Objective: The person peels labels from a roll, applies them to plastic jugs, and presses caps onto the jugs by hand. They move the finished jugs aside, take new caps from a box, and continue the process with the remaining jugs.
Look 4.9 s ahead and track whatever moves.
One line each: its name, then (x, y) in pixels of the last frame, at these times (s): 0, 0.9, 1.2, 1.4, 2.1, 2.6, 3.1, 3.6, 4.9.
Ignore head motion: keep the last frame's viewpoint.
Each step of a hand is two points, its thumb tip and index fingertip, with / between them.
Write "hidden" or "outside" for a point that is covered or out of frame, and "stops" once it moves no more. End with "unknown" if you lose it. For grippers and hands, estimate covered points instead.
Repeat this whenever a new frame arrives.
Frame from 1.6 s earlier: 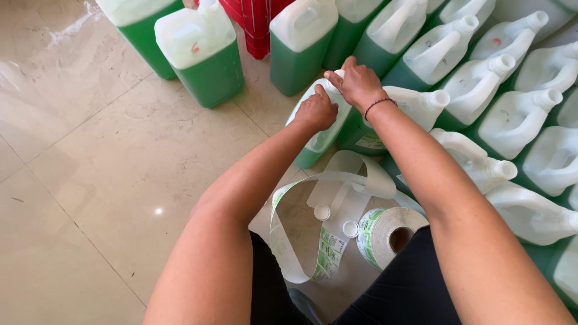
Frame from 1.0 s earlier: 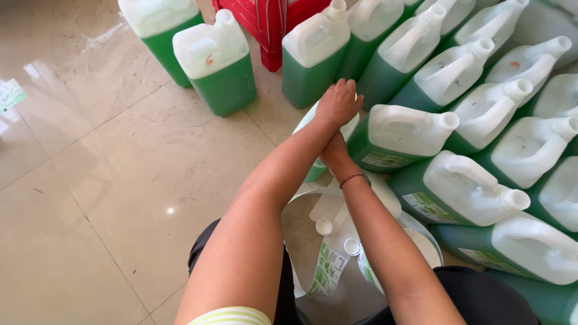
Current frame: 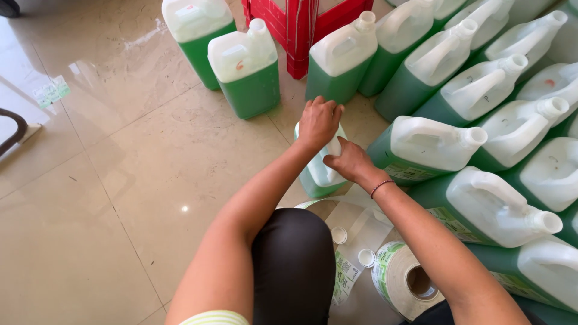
left hand: (339, 108)/(334, 112) (335, 111)/(340, 105) (336, 120)/(345, 117) (336, 117)/(344, 112) (339, 113)/(347, 113) (338, 111)/(340, 111) (338, 117)/(341, 119) (339, 140)/(337, 130) (434, 165)/(427, 167)
right hand: (327, 159)/(331, 148) (327, 162)/(332, 152) (328, 162)/(334, 153) (328, 161)/(335, 151) (331, 160)/(335, 150) (331, 162)/(336, 152) (330, 163)/(335, 154) (327, 166)/(336, 152) (421, 174)/(422, 166)

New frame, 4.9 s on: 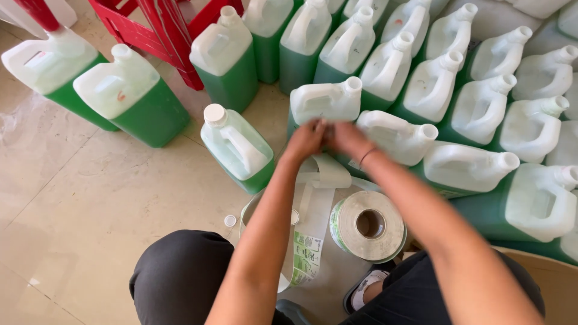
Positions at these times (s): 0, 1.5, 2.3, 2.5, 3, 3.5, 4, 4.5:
plastic jug of green liquid with dark mark: (323, 110) (309, 117) (305, 117) (305, 117) (303, 127) (300, 126) (303, 129) (305, 131)
white screw cap: hidden (319, 80) (316, 78) (314, 77) (308, 81) (301, 85) (303, 87) (304, 91)
left hand: (324, 122)/(324, 127) (315, 111)/(305, 103) (313, 111)/(302, 102) (313, 111)/(303, 103) (319, 120)/(306, 116) (320, 121)/(306, 118) (325, 124)/(310, 118) (326, 125)/(311, 121)
right hand: (321, 134)/(321, 127) (320, 89)/(318, 73) (314, 79)/(321, 71) (312, 85)/(321, 70) (307, 82)/(318, 77) (297, 91)/(302, 78) (301, 88)/(313, 78) (299, 86)/(314, 80)

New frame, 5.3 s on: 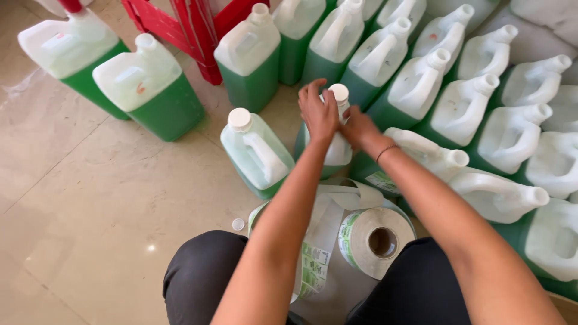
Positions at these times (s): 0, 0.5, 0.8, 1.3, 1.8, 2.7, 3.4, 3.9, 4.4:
plastic jug of green liquid: (257, 156) (257, 156) (257, 156) (257, 156) (257, 156) (258, 149) (198, 201) outside outside
plastic jug of green liquid with dark mark: (325, 140) (329, 136) (332, 135) (328, 138) (330, 137) (320, 131) (269, 159) (110, 247) outside
white screw cap: (239, 118) (239, 118) (239, 118) (239, 118) (239, 118) (244, 106) (172, 151) outside outside
white screw cap: (338, 93) (355, 83) (360, 83) (352, 88) (350, 89) (323, 94) (235, 142) (31, 265) outside
left hand: (329, 92)/(322, 82) (351, 86)/(352, 86) (354, 87)/(358, 89) (347, 91)/(348, 88) (345, 95)/(351, 95) (276, 128)/(276, 137) (195, 176)/(192, 184) outside outside
right hand: (334, 124)/(349, 120) (326, 132)/(340, 124) (330, 131)/(340, 123) (327, 135)/(337, 123) (330, 138)/(338, 126) (325, 126)/(323, 128) (273, 156)/(275, 150) (115, 244)/(118, 236) outside

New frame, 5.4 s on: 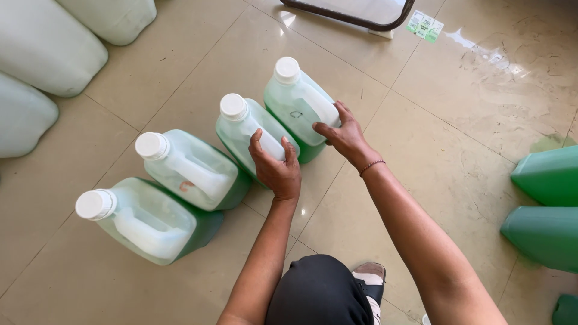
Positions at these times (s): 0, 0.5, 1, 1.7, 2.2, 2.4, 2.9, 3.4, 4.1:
plastic jug of green liquid: (255, 140) (238, 137) (262, 128) (316, 200) hidden hidden hidden hidden hidden
plastic jug of green liquid with dark mark: (300, 113) (275, 104) (269, 88) (269, 88) hidden hidden hidden hidden hidden
white screw cap: (233, 106) (211, 103) (227, 96) hidden hidden hidden hidden hidden hidden
white screw cap: (287, 69) (257, 58) (276, 53) hidden hidden hidden hidden hidden hidden
left hand: (284, 137)/(257, 130) (269, 125)/(241, 120) (284, 115)/(251, 110) outside outside outside outside outside outside
right hand: (314, 124)/(332, 103) (294, 114)/(304, 94) (356, 152)/(363, 135) outside outside outside outside outside outside

